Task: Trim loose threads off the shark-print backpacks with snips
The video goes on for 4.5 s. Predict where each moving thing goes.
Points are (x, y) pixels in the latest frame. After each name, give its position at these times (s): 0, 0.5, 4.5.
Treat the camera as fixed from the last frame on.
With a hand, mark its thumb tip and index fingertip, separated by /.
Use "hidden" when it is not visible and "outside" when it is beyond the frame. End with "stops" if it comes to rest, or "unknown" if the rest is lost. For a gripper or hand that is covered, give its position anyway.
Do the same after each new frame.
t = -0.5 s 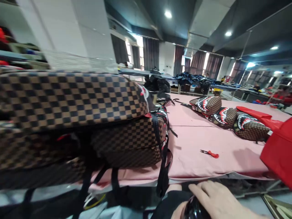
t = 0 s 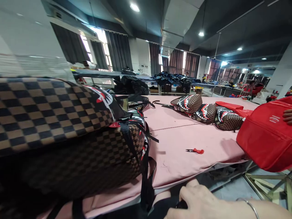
glossy black bottle: (182, 206) outside hidden

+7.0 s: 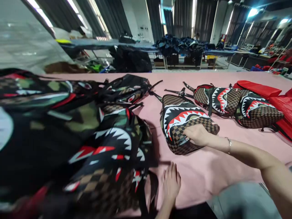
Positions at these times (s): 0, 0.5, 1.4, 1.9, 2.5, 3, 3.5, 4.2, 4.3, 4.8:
red-handled thread snips: hidden hidden (242, 195) outside outside outside (244, 204) (220, 149) (219, 150) (225, 162)
checkered shark-print backpack: (186, 125) (190, 170) (199, 192) (208, 184) (204, 193) (207, 212) (187, 188) (189, 187) (189, 189) (193, 199)
left hand: (177, 173)/(177, 165) (173, 196)/(183, 183) outside/(171, 195) outside/(210, 218) outside (183, 198)/(183, 186) (212, 145)/(212, 145) (210, 143)/(211, 145) (211, 143)/(211, 145) (183, 164)/(182, 168)
right hand: (188, 134)/(186, 135) (211, 195)/(206, 187) (237, 199)/(225, 194) outside outside/(247, 212) outside/(246, 216) (240, 207)/(237, 200) (221, 150)/(219, 149) (221, 149)/(219, 149) (222, 162)/(219, 158)

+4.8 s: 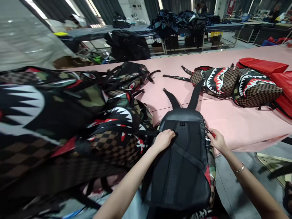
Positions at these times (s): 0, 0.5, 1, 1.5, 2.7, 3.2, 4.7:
red-handled thread snips: (211, 133) (188, 149) (183, 155) (178, 155) (170, 185) (166, 187) (159, 193)
checkered shark-print backpack: (182, 158) (180, 162) (184, 154) (180, 161) (171, 160) (173, 156) (172, 157)
left hand: (174, 134)/(174, 138) (162, 193)/(164, 193) (159, 143)/(161, 145) (150, 165)/(155, 163) (140, 200)/(146, 197) (152, 193)/(155, 193) (149, 200)/(153, 198)
right hand: (209, 133)/(207, 130) (186, 151)/(184, 147) (180, 159)/(180, 154) (172, 158)/(174, 155) (167, 193)/(168, 181) (163, 193)/(164, 184) (159, 199)/(161, 192)

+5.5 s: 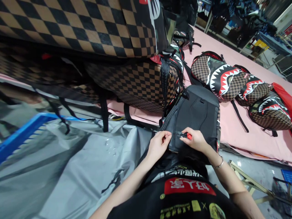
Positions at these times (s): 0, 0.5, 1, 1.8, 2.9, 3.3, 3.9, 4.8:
red-handled thread snips: (186, 136) (187, 132) (179, 132) (185, 132) (184, 134) (184, 135) (189, 136) (187, 142)
left hand: (170, 136)/(171, 137) (176, 138)/(173, 137) (176, 138)/(175, 140) (177, 136)/(176, 135) (174, 136)/(174, 138) (175, 136)/(174, 138) (175, 142)/(176, 141) (174, 139)/(173, 144)
right hand: (181, 138)/(182, 135) (182, 136)/(184, 134) (181, 127)/(183, 131) (181, 134)/(185, 132) (182, 137)/(186, 137) (181, 139)/(185, 137) (184, 138)/(187, 136) (184, 145)/(188, 143)

